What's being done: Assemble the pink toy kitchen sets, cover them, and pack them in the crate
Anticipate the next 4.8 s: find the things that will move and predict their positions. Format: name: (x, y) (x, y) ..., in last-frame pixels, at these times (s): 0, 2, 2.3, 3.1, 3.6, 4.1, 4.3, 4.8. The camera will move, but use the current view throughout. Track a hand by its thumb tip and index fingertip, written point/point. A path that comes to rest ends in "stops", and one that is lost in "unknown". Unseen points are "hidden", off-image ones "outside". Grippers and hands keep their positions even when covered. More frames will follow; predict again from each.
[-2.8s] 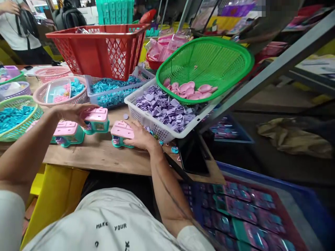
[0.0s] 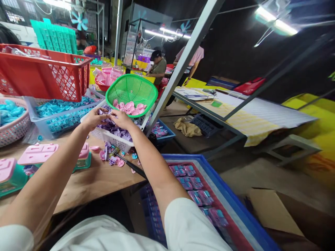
handful of purple plastic pieces: (106, 114) (56, 162) (48, 148) (44, 143) (40, 146) (24, 147) (29, 151) (16, 149)
small purple plastic piece: hidden hidden (64, 144) (55, 150) (53, 148) (66, 149) (71, 149) (83, 150)
left hand: (114, 116)/(107, 113) (64, 158)/(64, 161) (57, 145)/(54, 153) (50, 147)/(51, 149) (49, 149)/(49, 150) (41, 146)/(39, 147) (11, 131)/(41, 147) outside/(14, 144)
right hand: (109, 116)/(109, 119) (64, 158)/(54, 156) (60, 143)/(54, 141) (56, 146)/(57, 148) (52, 148)/(56, 150) (48, 151)/(48, 147) (20, 157)/(18, 149) (15, 138)/(11, 140)

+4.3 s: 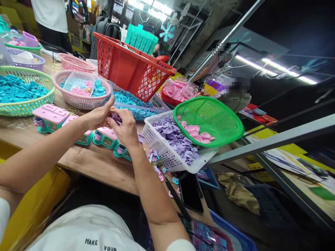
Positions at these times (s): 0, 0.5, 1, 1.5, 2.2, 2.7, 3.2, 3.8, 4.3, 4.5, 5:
handful of purple plastic pieces: (115, 118) (105, 111) (76, 112) (77, 116) (73, 114) (76, 108) hidden hidden (63, 103) (54, 102) (53, 105)
small purple plastic piece: (130, 133) (139, 140) stops
small purple plastic piece: hidden hidden (93, 115) (92, 124) (116, 127) stops
left hand: (119, 98)/(121, 119) (105, 95)/(110, 108) (89, 117)/(87, 114) (87, 122)/(87, 122) (84, 123)/(82, 122) (85, 112)/(85, 115) (89, 121)/(85, 119) (87, 124)/(83, 121) (65, 83)/(76, 97) (60, 97)/(65, 97) (57, 104)/(59, 99)
right hand: (108, 119)/(108, 113) (112, 103)/(103, 103) (92, 113)/(90, 113) (90, 120)/(87, 122) (82, 119)/(81, 119) (84, 115)/(86, 115) (87, 117)/(85, 119) (86, 119)/(86, 121) (64, 108)/(63, 100) (60, 103)/(58, 101) (52, 96)/(58, 100)

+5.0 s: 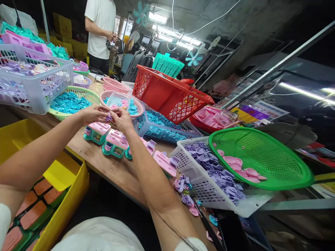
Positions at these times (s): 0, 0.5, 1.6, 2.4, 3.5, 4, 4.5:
left hand: (111, 116)/(111, 112) (111, 117)/(108, 120) (112, 107)/(109, 110) (156, 114)/(158, 113) (168, 100)/(161, 99) (167, 97)/(164, 93) (168, 98)/(168, 99)
right hand: (108, 110)/(110, 113) (107, 117)/(107, 119) (154, 112)/(152, 113) (170, 128)/(166, 126) (162, 116)/(162, 121) (150, 115)/(151, 112) (178, 124)/(175, 126)

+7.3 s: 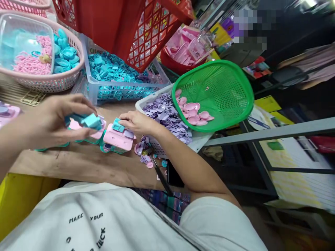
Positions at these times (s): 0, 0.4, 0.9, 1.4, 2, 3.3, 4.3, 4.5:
handful of blue plastic pieces: (88, 122) (106, 148) (109, 145) (93, 148) (71, 120) (84, 114) (26, 122) (18, 119)
left hand: (94, 140)/(98, 128) (108, 154)/(110, 147) (110, 147)/(111, 143) (104, 153)/(107, 149) (79, 131)/(85, 137) (81, 110)/(81, 116) (23, 125)/(33, 126) (15, 117)/(25, 117)
right hand: (118, 123)/(119, 129) (119, 124)/(117, 126) (117, 124)/(116, 127) (106, 153)/(93, 141) (75, 121)/(73, 111) (83, 118)/(92, 123) (17, 117)/(24, 115) (8, 116)/(16, 113)

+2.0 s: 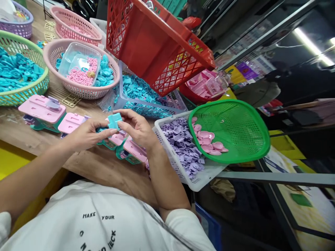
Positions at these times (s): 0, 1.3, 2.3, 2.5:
handful of blue plastic pieces: (113, 122) (113, 119) (78, 116) (72, 113)
left hand: (119, 132)/(117, 138) (112, 115)/(110, 120) (80, 118)/(79, 120) (74, 111)/(75, 112)
right hand: (117, 124)/(113, 115) (112, 122)/(117, 128) (75, 111)/(75, 110) (69, 109)/(71, 107)

